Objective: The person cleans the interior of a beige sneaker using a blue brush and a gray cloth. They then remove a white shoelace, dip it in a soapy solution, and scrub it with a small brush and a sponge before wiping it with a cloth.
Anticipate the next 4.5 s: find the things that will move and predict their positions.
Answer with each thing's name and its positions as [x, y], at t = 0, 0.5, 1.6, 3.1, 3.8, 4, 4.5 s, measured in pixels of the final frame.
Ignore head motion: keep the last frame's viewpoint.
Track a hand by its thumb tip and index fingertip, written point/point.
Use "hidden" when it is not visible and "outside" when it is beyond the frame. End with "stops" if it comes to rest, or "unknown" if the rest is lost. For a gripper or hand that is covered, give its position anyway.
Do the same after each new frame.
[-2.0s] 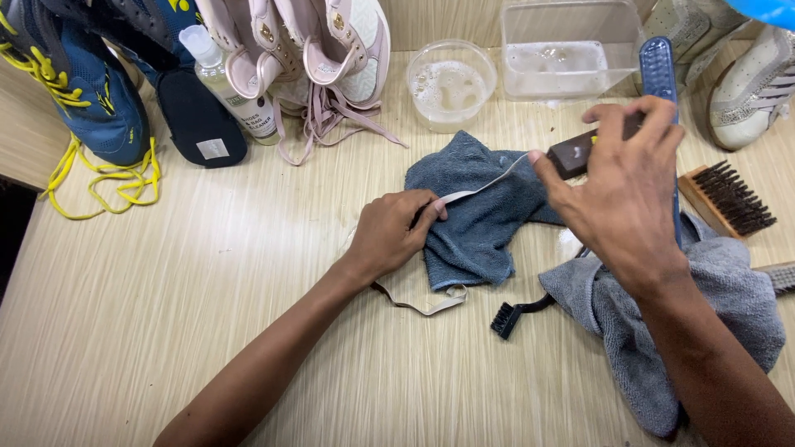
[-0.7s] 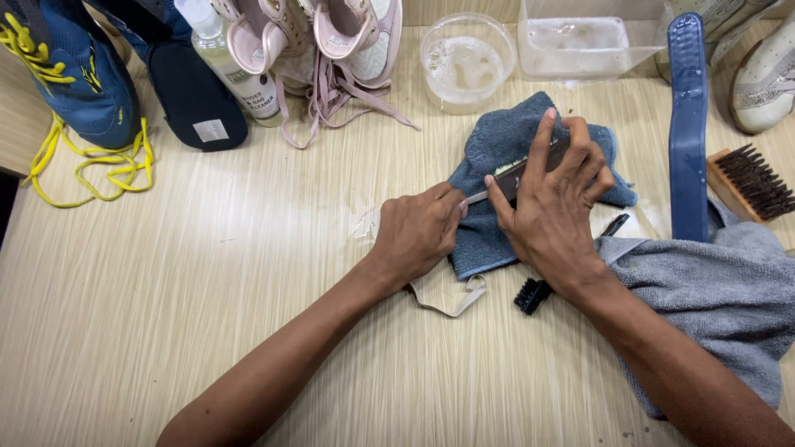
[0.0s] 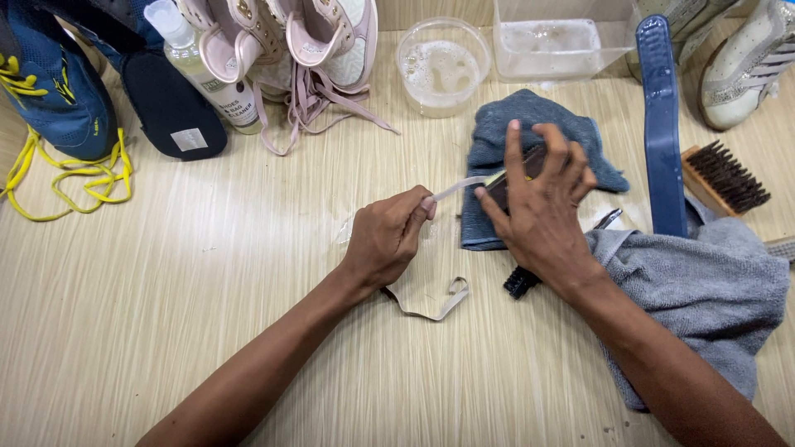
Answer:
white shoelace: [404, 279] [408, 291] [551, 208] [477, 166] [459, 212] [474, 259] [465, 319]
dark wooden brush with pale yellow bristles: [518, 176] [547, 157] [630, 210] [506, 219] [517, 303] [534, 328] [491, 216]
blue-gray microfiber cloth: [532, 161] [554, 159] stops
left hand: [426, 202]/[426, 221] [432, 213]/[432, 239] [572, 190]/[562, 235] [416, 89]/[458, 100] [443, 100]/[460, 96] [460, 106]/[475, 113] [490, 162]/[515, 144]
right hand: [478, 191]/[512, 128] [512, 173]/[526, 118] [581, 244]/[569, 214] [477, 190]/[452, 213] [483, 285]/[493, 317] [492, 332]/[522, 344] [464, 260]/[470, 173]

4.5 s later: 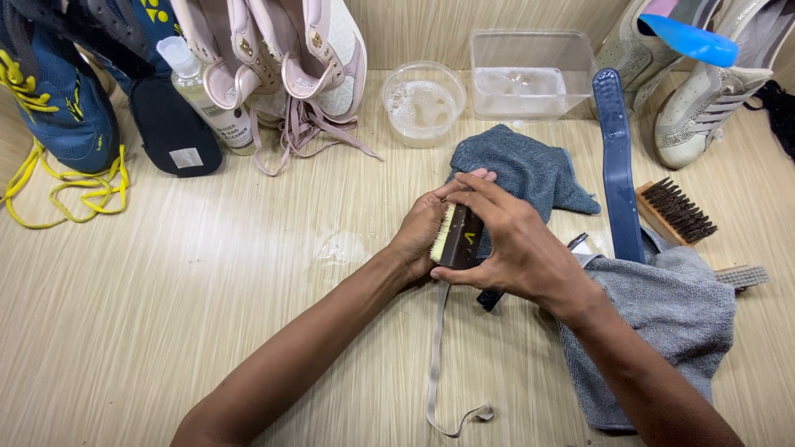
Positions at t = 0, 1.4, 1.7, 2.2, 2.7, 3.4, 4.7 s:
white shoelace: [437, 335] [436, 333] [438, 324] [435, 322] [448, 306] [438, 320] [445, 339]
dark wooden brush with pale yellow bristles: [458, 236] [497, 219] [523, 190] [512, 198] [533, 179] [528, 184] [504, 200]
left hand: [462, 188]/[486, 172] [485, 225]/[496, 187] [482, 225]/[490, 179] [491, 241]/[515, 215] [480, 206]/[487, 186] [482, 202]/[473, 196] [484, 213]/[487, 189]
right hand: [434, 277]/[439, 196] [474, 259]/[485, 181] [493, 221]/[521, 157] [491, 235]/[505, 173] [509, 202]/[531, 152] [491, 226]/[555, 166] [467, 235]/[523, 177]

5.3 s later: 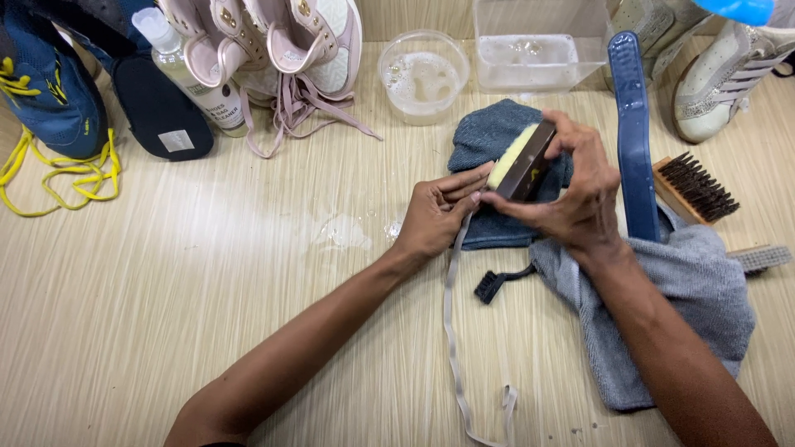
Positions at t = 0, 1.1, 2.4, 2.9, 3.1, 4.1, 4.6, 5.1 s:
white shoelace: [448, 310] [452, 338] [400, 230] [397, 234] [410, 279] [426, 275] [422, 282] [401, 254]
dark wooden brush with pale yellow bristles: [522, 161] [447, 274] [427, 294] [435, 300] [390, 201] [389, 219] [402, 227] [425, 199]
left hand: [483, 199]/[489, 165] [455, 164]/[450, 143] [387, 136]/[372, 139] [385, 134]/[363, 137] [390, 140]/[364, 141] [380, 129]/[352, 131] [372, 120]/[342, 126] [386, 116]/[358, 124]
right hand: [482, 198]/[552, 155] [431, 322]/[413, 259] [429, 351]/[431, 280] [440, 334]/[446, 279] [383, 249]/[418, 211] [387, 275]/[428, 235] [406, 283]/[442, 229] [427, 252]/[417, 176]

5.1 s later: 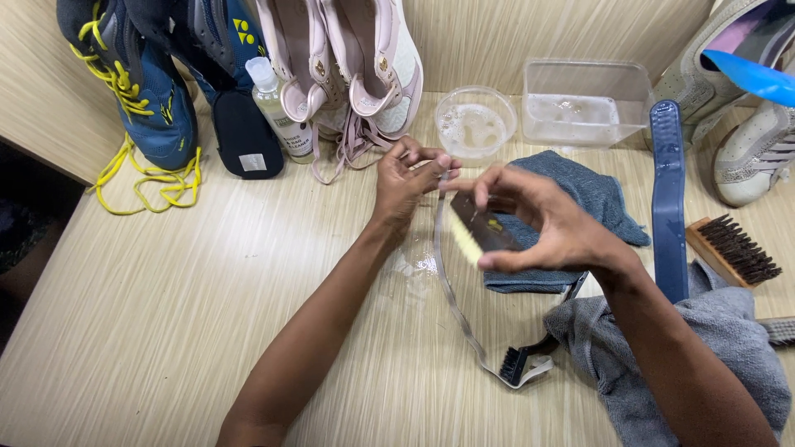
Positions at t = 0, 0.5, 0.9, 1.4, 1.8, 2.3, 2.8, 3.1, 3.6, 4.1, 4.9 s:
white shoelace: [443, 279] [453, 279] [452, 278] [450, 284] [451, 280] [468, 182] [489, 130] [505, 151] [497, 172] [485, 185] [452, 200]
dark wooden brush with pale yellow bristles: [479, 230] [533, 185] [542, 164] [544, 150] [561, 140] [627, 143] [655, 139] [685, 133] [646, 197] [452, 239] [477, 208]
left hand: [445, 155]/[417, 159] [479, 158]/[482, 147] [483, 163]/[485, 153] [485, 164]/[490, 137] [506, 192]/[511, 177] [482, 181]/[481, 232] [406, 150]/[397, 193] [409, 189]/[407, 224] [459, 196]/[486, 202] [462, 192]/[494, 185] [452, 199]/[469, 183]
right hand: [478, 276]/[474, 209] [527, 173]/[491, 162] [498, 180]/[498, 155] [494, 172]/[492, 154] [521, 163]/[528, 170] [618, 105]/[597, 140] [667, 96]/[670, 130] [704, 89]/[703, 108] [611, 168]/[655, 193] [410, 271]/[434, 220] [444, 234]/[481, 176]

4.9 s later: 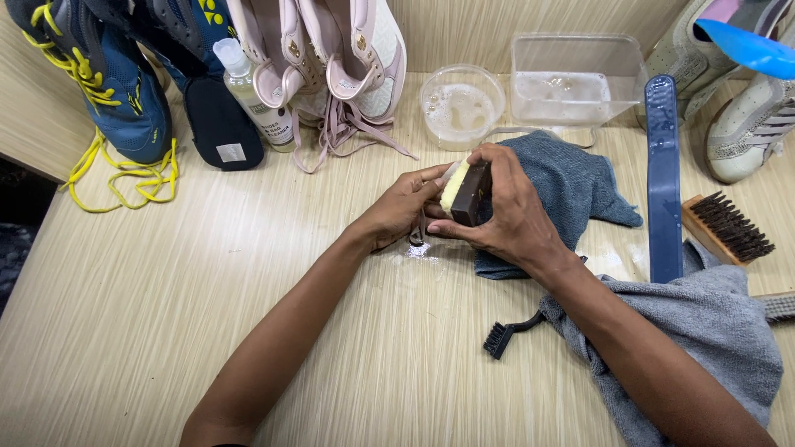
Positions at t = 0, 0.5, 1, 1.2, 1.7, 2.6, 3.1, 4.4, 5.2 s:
white shoelace: [441, 184] [435, 246] [436, 234] [436, 224] [437, 222] [432, 186] [468, 193] [434, 164] [418, 274]
dark wooden brush with pale yellow bristles: [466, 192] [458, 191] [467, 179] [482, 159] [484, 157] [475, 211] [500, 203] [553, 145] [474, 194]
left hand: [441, 183]/[458, 166] [448, 199]/[468, 179] [447, 190]/[466, 165] [444, 190]/[462, 168] [445, 185]/[459, 164] [413, 183]/[406, 193] [456, 182]/[458, 170] [428, 177]/[445, 167] [468, 202]/[482, 175]
right hand: [433, 221]/[470, 158] [429, 231]/[440, 159] [437, 217]/[447, 149] [448, 190]/[469, 131] [449, 191]/[469, 134] [470, 231]/[432, 160] [478, 220]/[477, 189] [506, 147]/[611, 97] [433, 228]/[479, 150]

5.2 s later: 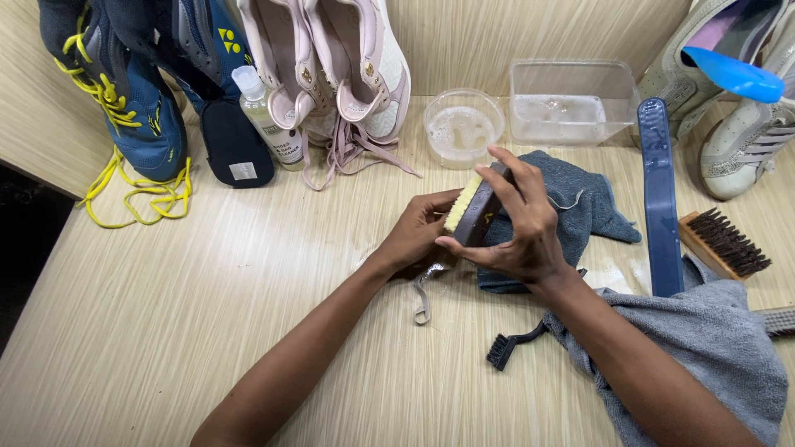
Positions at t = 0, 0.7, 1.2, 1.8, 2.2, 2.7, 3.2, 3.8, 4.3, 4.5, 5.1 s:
white shoelace: [422, 286] [436, 255] [432, 259] [435, 272] [430, 280] [431, 298] [431, 301] [416, 302] [418, 247] [412, 230] [402, 232]
dark wooden brush with pale yellow bristles: [476, 209] [498, 191] [489, 202] [487, 198] [477, 224] [474, 236] [469, 251] [487, 245] [506, 206] [537, 196] [656, 180]
left hand: [469, 217]/[483, 191] [456, 225]/[481, 196] [465, 208]/[460, 179] [470, 218]/[478, 183] [459, 230]/[466, 196] [470, 260]/[482, 212] [462, 265]/[483, 234] [448, 281]/[449, 287] [415, 216]/[404, 219] [403, 208]/[393, 212] [422, 176]/[384, 198]
right hand: [436, 241]/[480, 168] [462, 214]/[499, 142] [463, 224]/[487, 157] [459, 223]/[483, 154] [453, 261]/[455, 186] [449, 278]/[446, 199] [450, 298]/[435, 217] [477, 259]/[435, 231] [485, 213]/[479, 190] [509, 203]/[510, 201] [636, 165]/[640, 194]

